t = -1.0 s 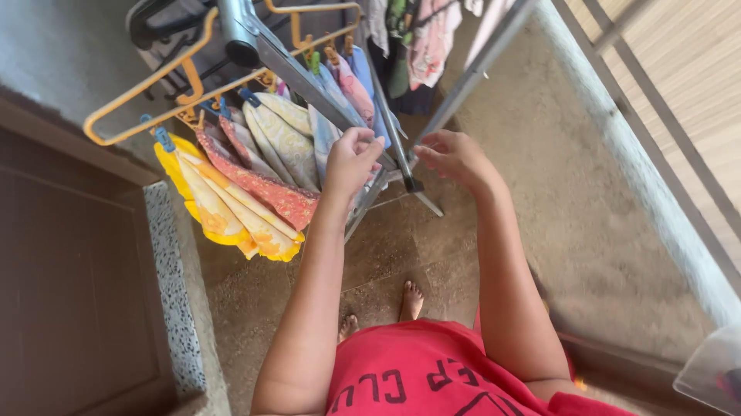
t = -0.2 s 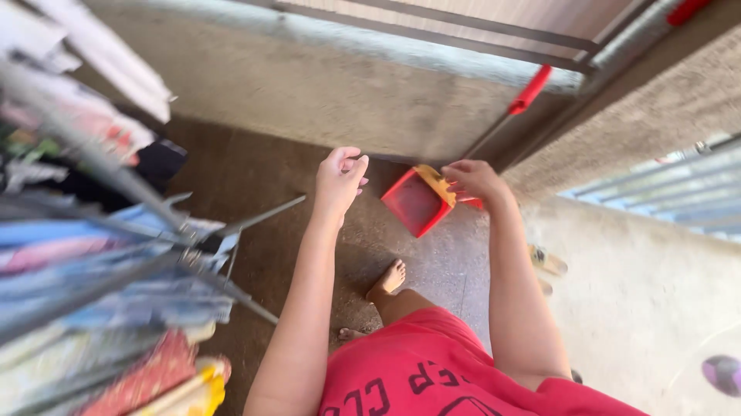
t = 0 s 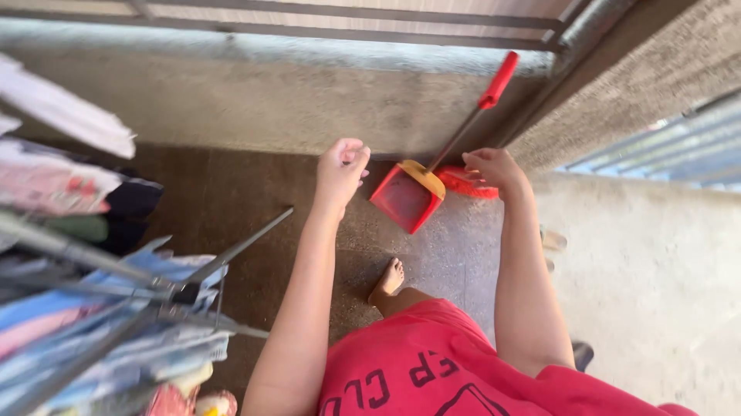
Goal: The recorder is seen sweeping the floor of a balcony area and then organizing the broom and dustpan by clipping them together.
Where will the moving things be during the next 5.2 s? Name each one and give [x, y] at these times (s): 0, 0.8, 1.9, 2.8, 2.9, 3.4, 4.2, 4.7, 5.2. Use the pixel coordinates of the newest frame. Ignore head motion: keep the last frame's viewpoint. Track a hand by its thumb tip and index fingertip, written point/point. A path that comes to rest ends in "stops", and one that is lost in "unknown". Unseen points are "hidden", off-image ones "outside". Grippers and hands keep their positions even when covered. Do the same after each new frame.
red long-handled dustpan: [417, 190] [417, 190] [482, 86] [489, 121] [499, 128] [616, 180] outside outside outside
red broom with metal pole: [530, 118] [530, 118] [535, 27] [529, 185] [541, 197] [621, 275] [713, 343] outside outside
left hand: [369, 151]/[363, 146] [478, 54]/[470, 42] [498, 64]/[495, 53] [537, 94]/[531, 91] [553, 104]/[547, 100] [671, 137]/[663, 120] outside outside outside
right hand: [464, 155]/[465, 158] [504, 95]/[510, 99] [535, 26]/[537, 25] [532, 167]/[528, 166] [543, 177]/[541, 179] [635, 256]/[630, 251] [730, 331]/[725, 326] outside outside

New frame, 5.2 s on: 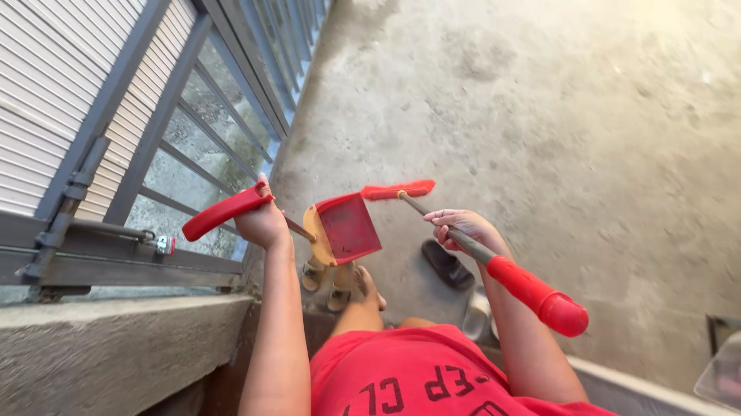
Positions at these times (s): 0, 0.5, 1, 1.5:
red long-handled dustpan: [333, 231] [316, 186] [319, 149] [321, 140]
red broom with metal pole: [452, 232] [415, 168] [396, 109] [376, 102]
left hand: [262, 173]/[265, 195] [254, 156]/[261, 173] [245, 132]/[253, 147] [252, 146]/[263, 159]
right hand: [435, 218]/[427, 217] [401, 155]/[396, 156] [381, 106]/[380, 110] [359, 100]/[357, 103]

